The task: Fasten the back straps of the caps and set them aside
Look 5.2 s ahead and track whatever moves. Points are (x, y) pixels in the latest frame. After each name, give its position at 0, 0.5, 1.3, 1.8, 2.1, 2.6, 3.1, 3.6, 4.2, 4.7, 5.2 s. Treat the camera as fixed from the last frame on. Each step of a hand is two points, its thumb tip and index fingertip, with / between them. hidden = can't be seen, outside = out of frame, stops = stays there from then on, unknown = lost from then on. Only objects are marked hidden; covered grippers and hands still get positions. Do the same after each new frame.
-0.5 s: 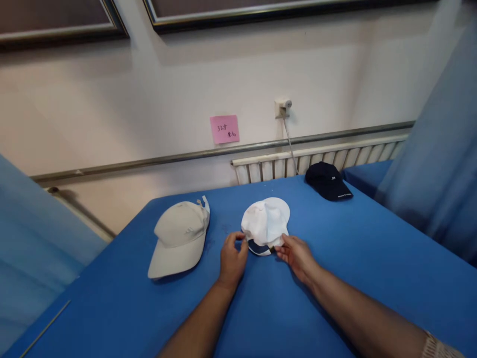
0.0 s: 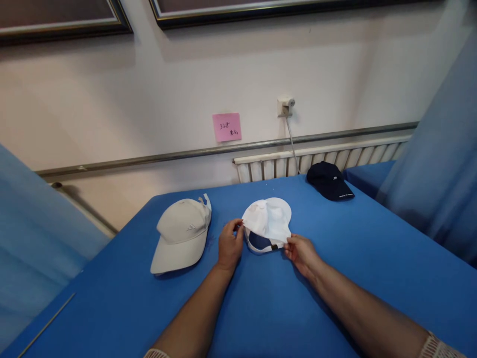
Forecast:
white cap with black CK logo: (267, 221) (259, 228) (274, 243) (272, 235) (270, 241) (270, 242) (265, 243) (263, 260) (270, 258) (266, 257) (279, 234)
left hand: (243, 227)/(244, 222) (235, 229)/(234, 225) (273, 252)/(274, 236) (253, 241)/(256, 234) (250, 235)/(250, 228) (254, 236)/(252, 226) (245, 227)/(245, 219) (248, 229)/(243, 227) (259, 246)/(258, 234) (254, 234)/(252, 230) (248, 221)/(244, 213)
right hand: (285, 240)/(287, 236) (282, 246)/(284, 247) (274, 246)/(270, 242) (289, 237)/(288, 237) (285, 242)/(285, 243) (281, 244)/(282, 245) (285, 244)/(285, 246) (280, 267)/(282, 272) (302, 226)/(301, 222) (297, 228)/(297, 226) (317, 226)/(318, 230)

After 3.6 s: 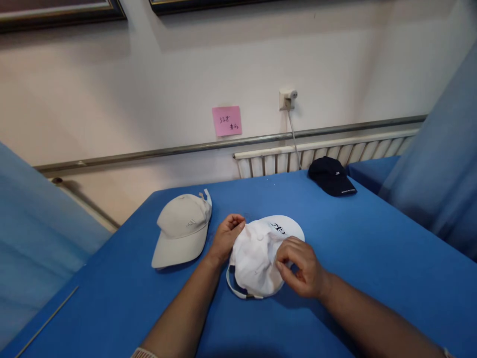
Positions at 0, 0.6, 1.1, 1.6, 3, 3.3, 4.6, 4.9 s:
white cap with black CK logo: (262, 256) (270, 253) (265, 252) (278, 229) (386, 218) stops
beige baseball cap: (183, 228) (183, 228) (183, 228) (183, 228) (183, 228) (183, 228) (205, 215) (247, 230)
left hand: (247, 225)/(243, 222) (259, 241)/(258, 229) (253, 229)/(252, 225) (247, 216)/(243, 208) (271, 249)/(276, 244) (272, 254)/(277, 248) (194, 226)/(173, 217) (220, 232)/(217, 225)
right hand: (280, 262)/(282, 267) (302, 222)/(301, 218) (296, 223)/(297, 221) (318, 221)/(318, 225) (421, 263)/(427, 257) unknown

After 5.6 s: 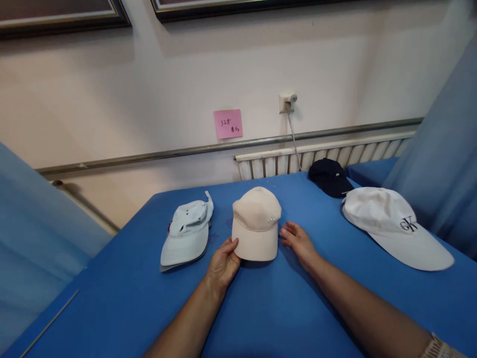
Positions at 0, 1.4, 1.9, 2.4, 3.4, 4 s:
beige baseball cap: (256, 222) hidden (266, 220) (258, 219) stops
left hand: (238, 240)/(239, 228) (253, 240)/(260, 242) (246, 221)/(241, 213) (244, 215)/(236, 208) (272, 274)/(277, 264) (268, 264)/(274, 267)

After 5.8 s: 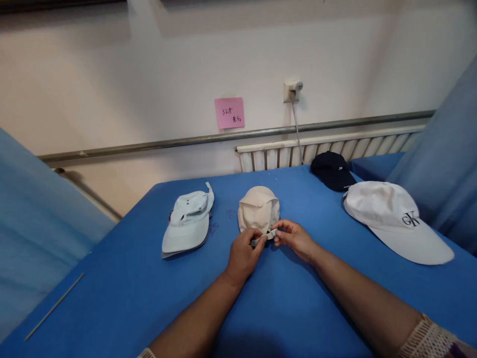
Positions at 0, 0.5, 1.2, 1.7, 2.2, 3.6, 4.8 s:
right hand: (275, 233)/(273, 230) (276, 234)/(273, 231) (271, 241)/(270, 233) (275, 242)/(270, 239) (273, 242)/(270, 239) (271, 249)/(265, 244) (273, 234)/(272, 232)

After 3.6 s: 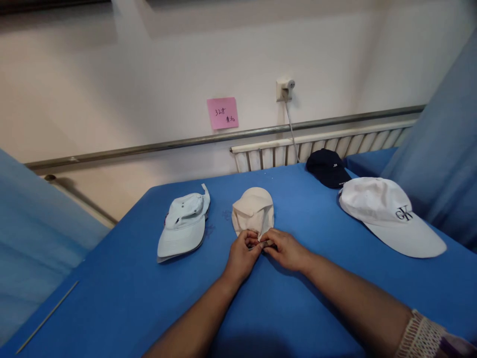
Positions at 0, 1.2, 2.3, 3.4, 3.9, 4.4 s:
left hand: (264, 244)/(258, 238) (264, 245)/(263, 239) (259, 242)/(257, 233) (252, 238)/(252, 237) (261, 244)/(261, 237) (263, 240)/(262, 230)
right hand: (267, 250)/(261, 245) (270, 235)/(269, 233) (268, 231)/(267, 230) (266, 235)/(265, 234) (266, 233)/(266, 235) (265, 235)/(268, 239)

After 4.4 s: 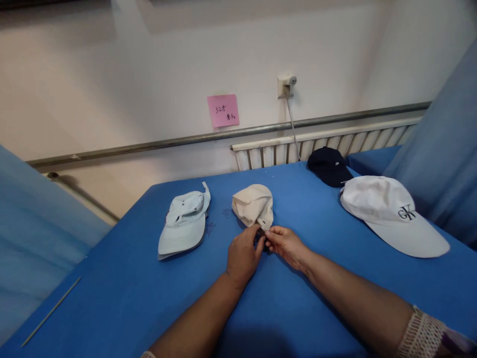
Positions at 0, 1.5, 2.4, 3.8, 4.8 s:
left hand: (262, 239)/(262, 228) (265, 243)/(263, 242) (259, 239)/(260, 233) stops
right hand: (265, 233)/(267, 237) (268, 230)/(271, 230) (263, 236)/(268, 239) (262, 237)/(269, 239) (273, 226)/(276, 226)

